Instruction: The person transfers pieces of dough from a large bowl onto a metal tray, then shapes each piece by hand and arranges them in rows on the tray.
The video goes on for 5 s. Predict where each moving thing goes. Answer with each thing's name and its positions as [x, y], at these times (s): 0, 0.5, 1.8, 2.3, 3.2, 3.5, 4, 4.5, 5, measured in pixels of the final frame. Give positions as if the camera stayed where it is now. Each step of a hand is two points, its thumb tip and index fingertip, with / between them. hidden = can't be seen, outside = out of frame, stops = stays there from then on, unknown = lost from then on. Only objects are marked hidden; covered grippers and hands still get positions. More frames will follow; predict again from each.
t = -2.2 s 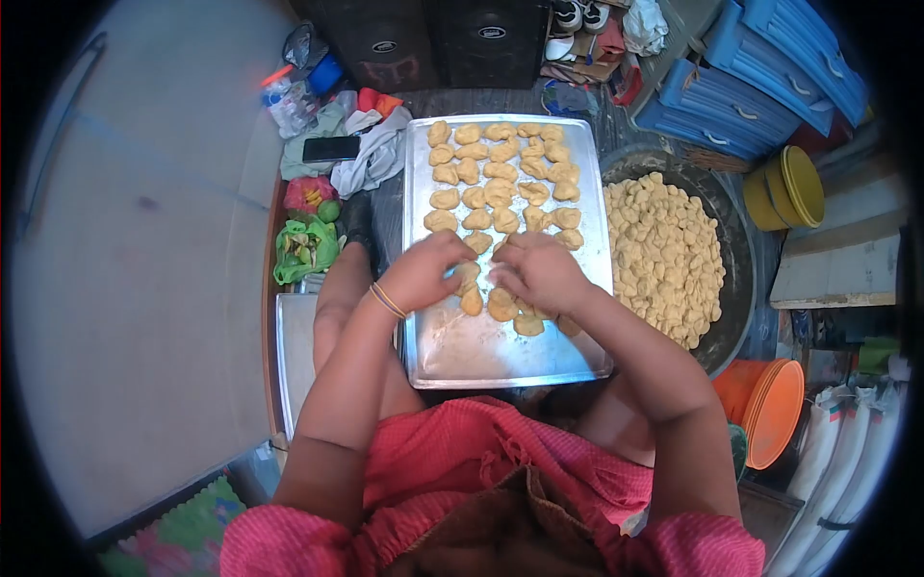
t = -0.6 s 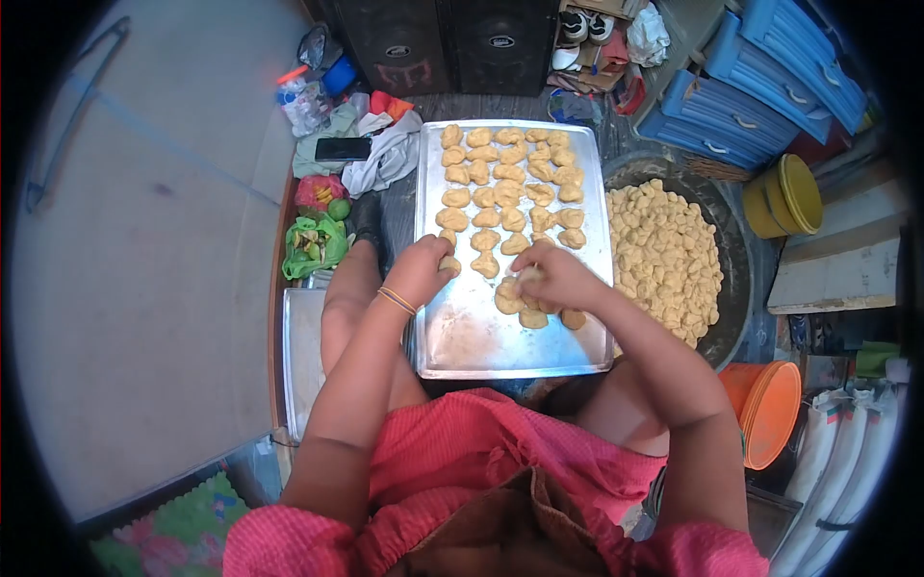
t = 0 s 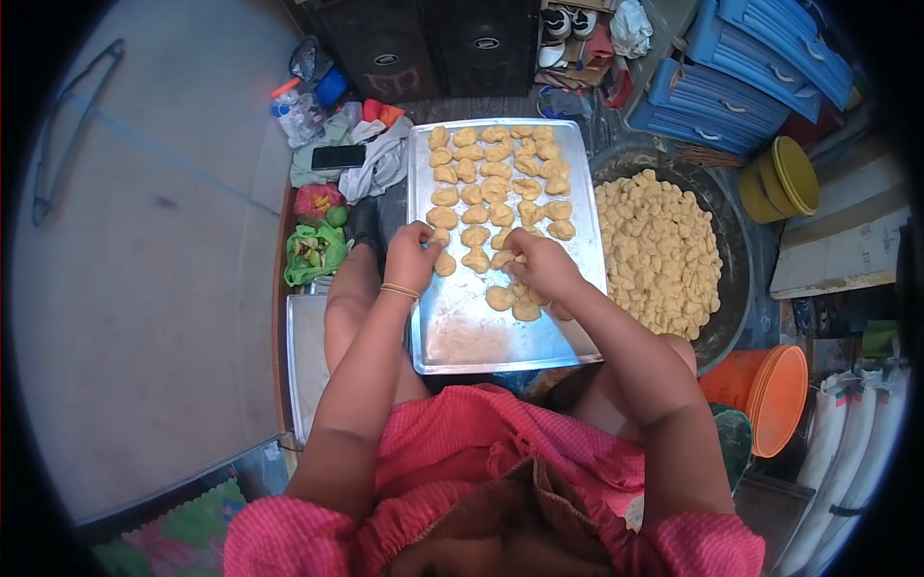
round dough piece: hidden hidden hidden hidden hidden hidden [503, 278] [483, 291] hidden
left hand: [438, 240]/[425, 230] [448, 275]/[438, 254] [547, 278]/[546, 264] [560, 303]/[562, 290] [557, 270]/[562, 260] [506, 318]/[512, 293] [444, 299]/[443, 290] [479, 304]/[484, 290] [495, 301]/[500, 293]
right hand: [509, 267]/[508, 248] [516, 272]/[515, 256] [563, 251]/[571, 234] [569, 255]/[575, 247] [597, 252]/[598, 253] [549, 305]/[553, 283] [504, 293]/[501, 271] [530, 294]/[530, 278] [527, 323]/[525, 306]

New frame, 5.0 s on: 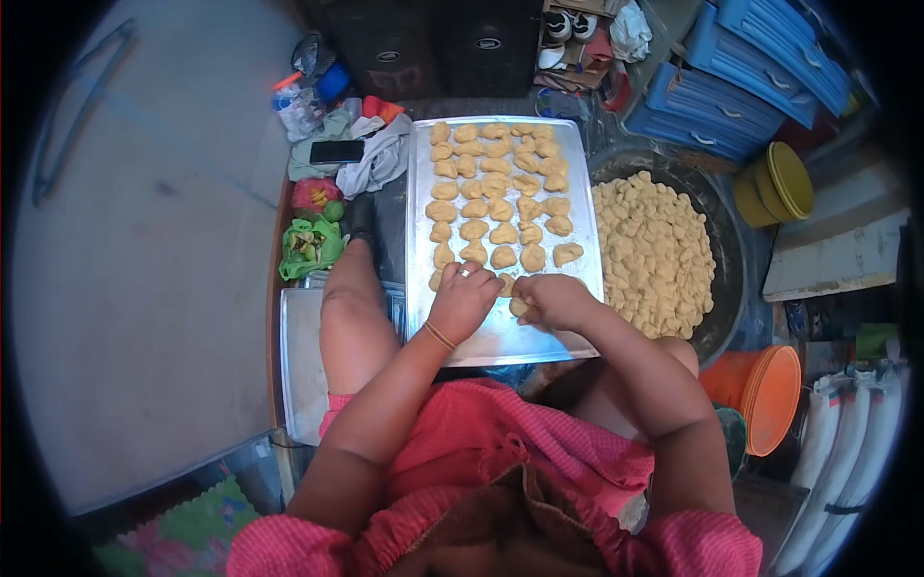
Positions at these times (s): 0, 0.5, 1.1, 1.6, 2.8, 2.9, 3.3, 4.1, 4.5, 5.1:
squarish dough piece: [505, 286] [539, 281] stops
large oval dough piece: hidden [569, 290] [563, 278] stops
small round dough piece: [562, 310] [562, 310] [562, 310] [562, 310] [562, 310] [562, 310] [562, 310] [491, 307] [449, 305] [453, 309]
left hand: [494, 295]/[499, 287] [513, 296]/[518, 284] [542, 295]/[539, 283] [533, 267]/[534, 260] [561, 188]/[562, 170] [568, 191]/[568, 169] [571, 189]/[561, 161] [436, 305]/[426, 288] [423, 303]/[417, 285] [446, 315]/[449, 307]
right hand: [525, 316]/[523, 300] [573, 287]/[580, 271] [567, 277]/[574, 266] [574, 273]/[576, 255] [574, 215]/[567, 191] [576, 214]/[571, 188] [577, 207]/[576, 181] [551, 311]/[548, 304] [454, 305]/[449, 298] [473, 319]/[471, 311]

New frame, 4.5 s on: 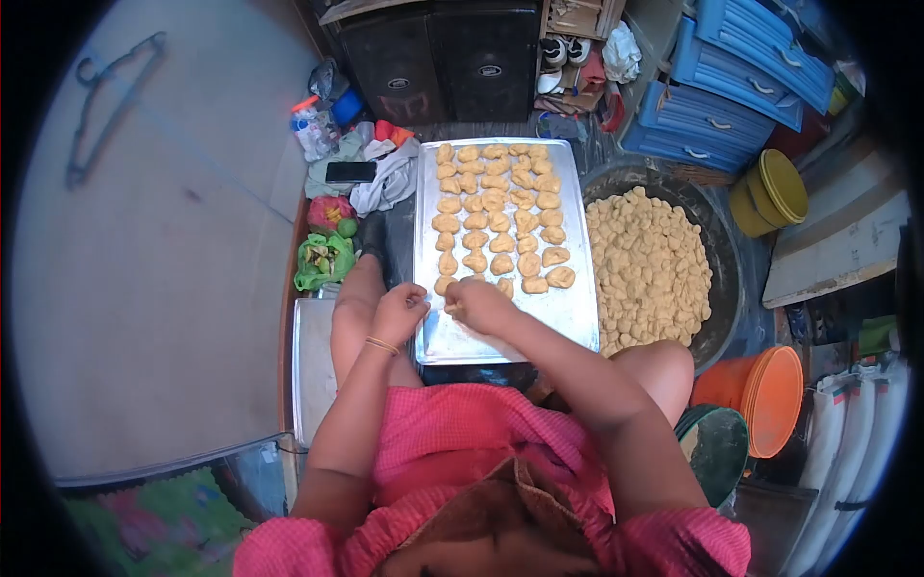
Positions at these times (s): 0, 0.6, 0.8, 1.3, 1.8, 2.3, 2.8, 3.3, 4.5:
small dough scrap: hidden hidden [473, 313] [476, 312] [479, 310] [479, 310] [481, 306] [521, 273] [570, 246]
left hand: [429, 306]/[423, 290] [449, 315]/[452, 307] [462, 307]/[464, 298] [531, 297]/[532, 284] [479, 303]/[479, 291] [470, 326]/[471, 307] [446, 290]/[442, 277] [532, 272]/[528, 262] [573, 244]/[582, 233]
right hand: [457, 306]/[452, 300] [473, 318]/[471, 311] [484, 320]/[484, 310] [616, 307]/[625, 301] [641, 276]/[636, 268] [584, 248]/[573, 235] [496, 311]/[491, 300] [569, 244]/[569, 235] [613, 266]/[603, 251]

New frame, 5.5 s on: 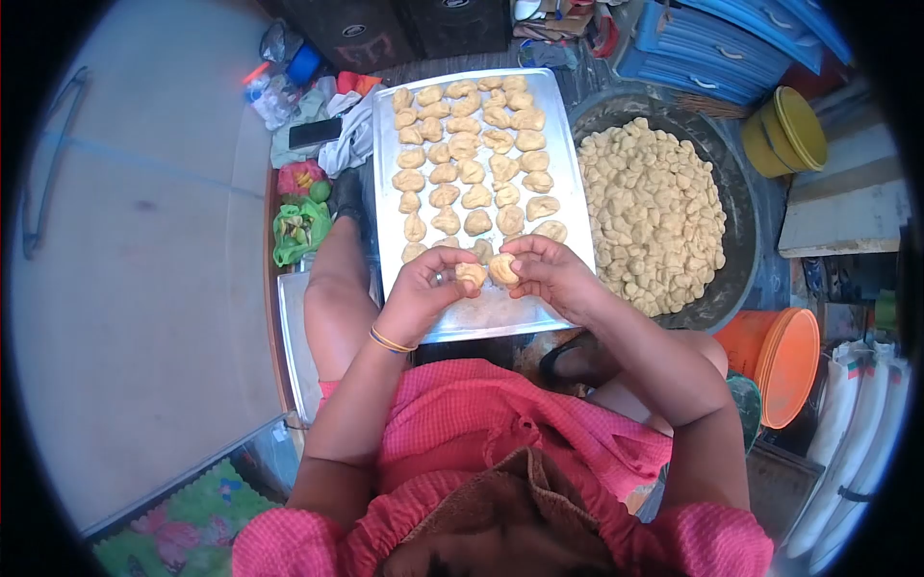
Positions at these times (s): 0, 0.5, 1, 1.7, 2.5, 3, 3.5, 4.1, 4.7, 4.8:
small dough scrap: [469, 274] [483, 291] [491, 299] [507, 298] [491, 274] [482, 277] [490, 306] [485, 299] [485, 282] [484, 278]
left hand: [472, 289]/[472, 259] [481, 296]/[473, 265] [485, 306]/[477, 285] [481, 305]/[483, 298] [472, 276]/[476, 263] [471, 275]/[473, 271] [480, 284]/[481, 284] [480, 302]/[476, 283] [481, 270]/[478, 271] [471, 262]/[473, 268]
right hand: [513, 264]/[504, 252] [501, 285]/[492, 255] [500, 301]/[489, 282] [497, 313]/[491, 299] [497, 292]/[499, 258] [497, 301]/[494, 272] [489, 319]/[485, 303] [487, 314]/[474, 288] [492, 277]/[486, 261] [487, 289]/[481, 263]

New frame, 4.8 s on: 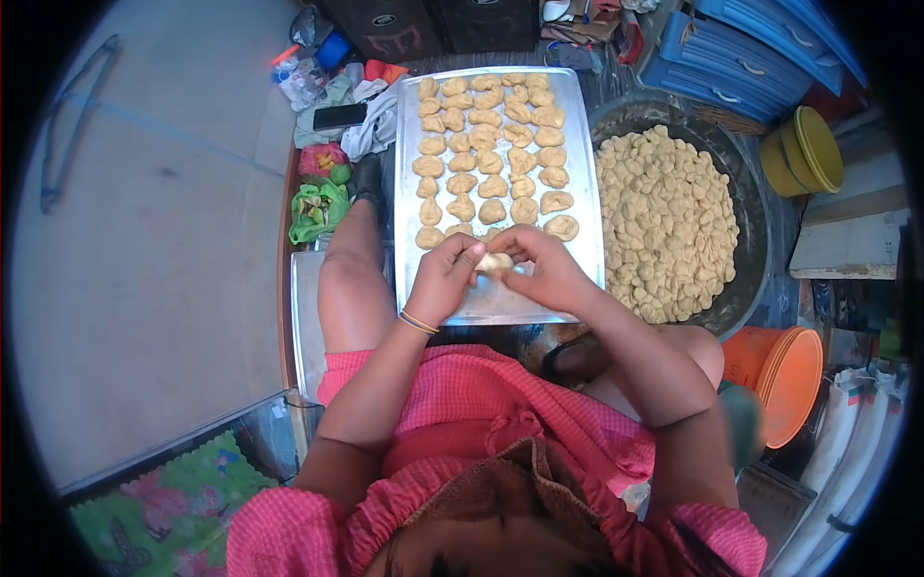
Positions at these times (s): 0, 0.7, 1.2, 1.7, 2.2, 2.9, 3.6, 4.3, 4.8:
small dough scrap: [494, 263] [514, 257] hidden hidden hidden hidden hidden hidden hidden
pale dough lump: hidden [497, 252] [507, 250] [520, 261] [518, 256] [524, 210] [552, 225] [587, 195] [562, 292]
small dough lump: hidden hidden hidden hidden hidden hidden hidden [614, 148] [576, 281]
left hand: [483, 247]/[484, 253] [498, 253]/[499, 232] [503, 254]/[500, 236] [518, 267]/[520, 249] [516, 259]/[516, 247] [526, 212]/[524, 198] [536, 226]/[535, 214] [588, 197]/[584, 189] [557, 289]/[540, 254]
right hand: [496, 273]/[492, 248] [629, 241]/[636, 238] [624, 261]/[631, 269] [640, 252]/[646, 253] [647, 237]/[646, 235] [534, 219]/[532, 203] [612, 165]/[612, 158] [623, 143]/[620, 128] [590, 313]/[581, 319]

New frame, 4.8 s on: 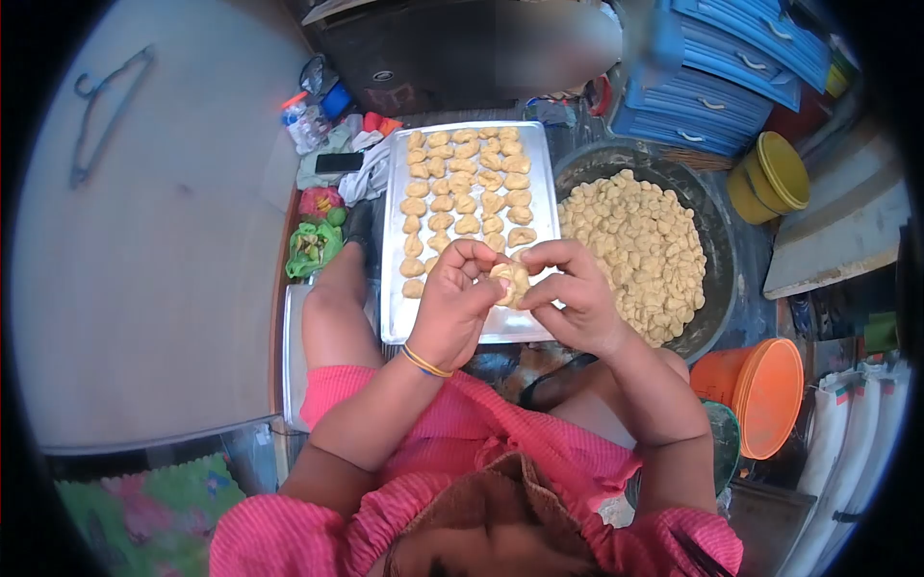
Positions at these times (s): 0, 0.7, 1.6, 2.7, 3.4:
pale dough lump: [507, 283] [430, 313] [440, 262] hidden hidden
left hand: [504, 283]/[490, 255] [418, 321]/[420, 275] [430, 246]/[423, 209] [516, 294]/[522, 281] [492, 272]/[497, 257]
right hand: [533, 301]/[520, 299] [432, 322]/[423, 300] [440, 270]/[431, 249] [590, 263]/[609, 238] [621, 234]/[621, 225]

